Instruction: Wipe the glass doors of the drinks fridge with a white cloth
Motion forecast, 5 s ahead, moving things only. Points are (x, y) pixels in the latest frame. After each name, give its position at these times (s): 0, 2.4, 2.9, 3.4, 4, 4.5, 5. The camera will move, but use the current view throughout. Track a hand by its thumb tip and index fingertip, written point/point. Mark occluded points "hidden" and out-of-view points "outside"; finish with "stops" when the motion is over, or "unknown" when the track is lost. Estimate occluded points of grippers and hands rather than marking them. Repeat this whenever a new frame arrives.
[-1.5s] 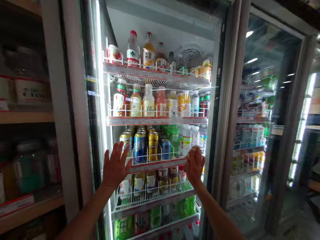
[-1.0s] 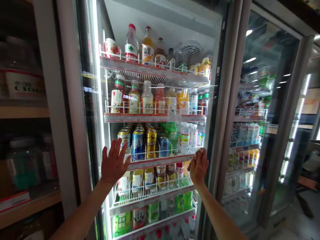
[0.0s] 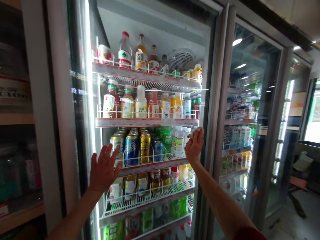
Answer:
white cloth: (198, 131) hidden hidden hidden outside outside (43, 85)

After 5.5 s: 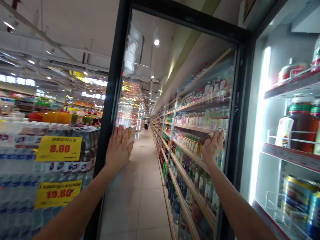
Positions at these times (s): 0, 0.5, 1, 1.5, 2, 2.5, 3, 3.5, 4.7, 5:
white cloth: (218, 135) (190, 133) (154, 151) (155, 135) (147, 107) (177, 129) (140, 126) (126, 138) (128, 134) (145, 140)
left hand: (132, 143)/(127, 129) (127, 163)/(124, 149) (128, 163)/(126, 149) (161, 146)/(156, 133) (160, 120)/(159, 109) (175, 138)/(181, 129) (154, 142)/(156, 132) (143, 153)/(143, 141) (146, 151)/(146, 138) (155, 154)/(157, 144)
right hand: (205, 139)/(211, 130) (180, 146)/(182, 135) (160, 161)/(153, 152) (157, 149)/(158, 137) (200, 153)/(204, 143) stops

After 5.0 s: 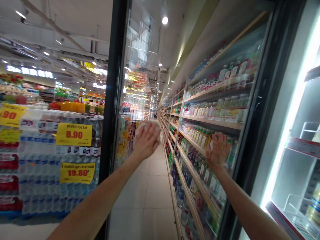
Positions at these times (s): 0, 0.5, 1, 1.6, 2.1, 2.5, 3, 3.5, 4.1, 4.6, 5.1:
white cloth: (149, 129) (164, 120) (178, 133) (158, 101) (165, 109) (149, 146) (161, 151) (137, 114) (168, 126) (152, 101) (153, 108)
black-framed glass fridge door: (181, 125) (182, 125) (184, 127) (179, 126) (179, 124) (182, 126) (181, 126) (181, 128) (182, 128) (178, 128) (175, 123)
left hand: (159, 143)/(162, 133) (171, 140)/(175, 128) (173, 140)/(181, 131) (173, 123)/(175, 110) (170, 128)/(174, 117) (149, 155)/(155, 143) (156, 160)/(164, 152) (151, 134)/(154, 122) (166, 135)/(172, 124) (160, 119)/(161, 105) (154, 130)/(148, 111)
right hand: (208, 146)/(214, 135) (207, 146)/(214, 135) (207, 146)/(214, 135) (208, 146)/(214, 135) (209, 146)/(214, 135) (208, 147)/(215, 135) (208, 146)/(214, 135) (208, 146)/(215, 135) (209, 146)/(215, 135) (210, 147)/(216, 136) (151, 120)/(148, 106)

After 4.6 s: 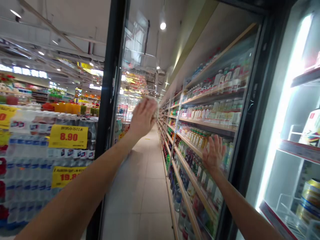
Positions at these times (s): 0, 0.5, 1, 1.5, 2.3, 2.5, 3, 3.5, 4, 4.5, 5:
white cloth: (150, 104) (150, 111) (234, 116) (244, 110) (219, 142) (186, 144) (175, 157) (171, 170) (190, 166) (207, 159) (205, 150)
left hand: (158, 122)/(158, 108) (151, 133)/(146, 114) (145, 127)/(141, 111) (146, 126)/(141, 111) (152, 149)/(153, 135) unknown
right hand: (206, 149)/(211, 138) (148, 123)/(146, 109) (216, 114)/(223, 106) (224, 111)/(232, 102) (201, 149)/(206, 138) (184, 156)/(183, 145) (181, 167)/(178, 156) (174, 179)/(169, 169) (184, 176)/(184, 166) (190, 166)/(193, 156) (189, 159)/(192, 148)

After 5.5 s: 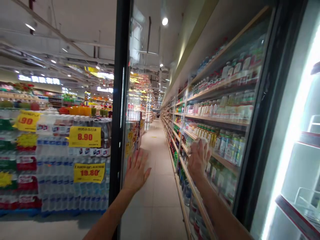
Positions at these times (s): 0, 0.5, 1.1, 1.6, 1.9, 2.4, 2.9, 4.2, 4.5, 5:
white cloth: (200, 145) (172, 156) (245, 150) (238, 134) (215, 131) (247, 124) (251, 102) (164, 74) (151, 83) (158, 122)
right hand: (191, 155)/(190, 145) (181, 163)/(176, 154) (227, 154)/(231, 145) (219, 141)/(222, 131) (208, 140)/(208, 130) (229, 128)/(236, 118) (235, 104)/(243, 95) (158, 97)/(155, 84) (144, 107)/(139, 95) (157, 145)/(149, 136)

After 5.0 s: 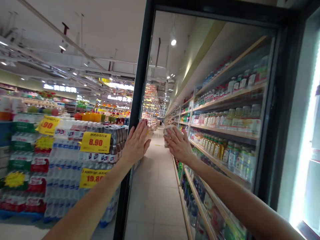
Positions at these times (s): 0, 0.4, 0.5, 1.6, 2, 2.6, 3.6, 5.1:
white cloth: (170, 133) (184, 135) (169, 167) (218, 161) (221, 170) (215, 180) (251, 172) (235, 149)
black-framed glass fridge door: (198, 137) (197, 137) (199, 139) (194, 137) (194, 139) (195, 138) (196, 138) (192, 142)
left hand: (149, 141)/(148, 127) (157, 150)/(155, 135) (157, 150)/(154, 135) (165, 155)/(165, 143) (180, 177)/(181, 164) (181, 179)/(182, 166) (180, 178)/(181, 165) (178, 176)/(181, 164)
right hand: (168, 155)/(162, 146) (177, 155)/(173, 144) (175, 170)/(168, 162) (208, 169)/(209, 158) (212, 178)/(215, 168) (212, 190)/(212, 178) (233, 175)/(242, 166) (222, 158)/(225, 147)

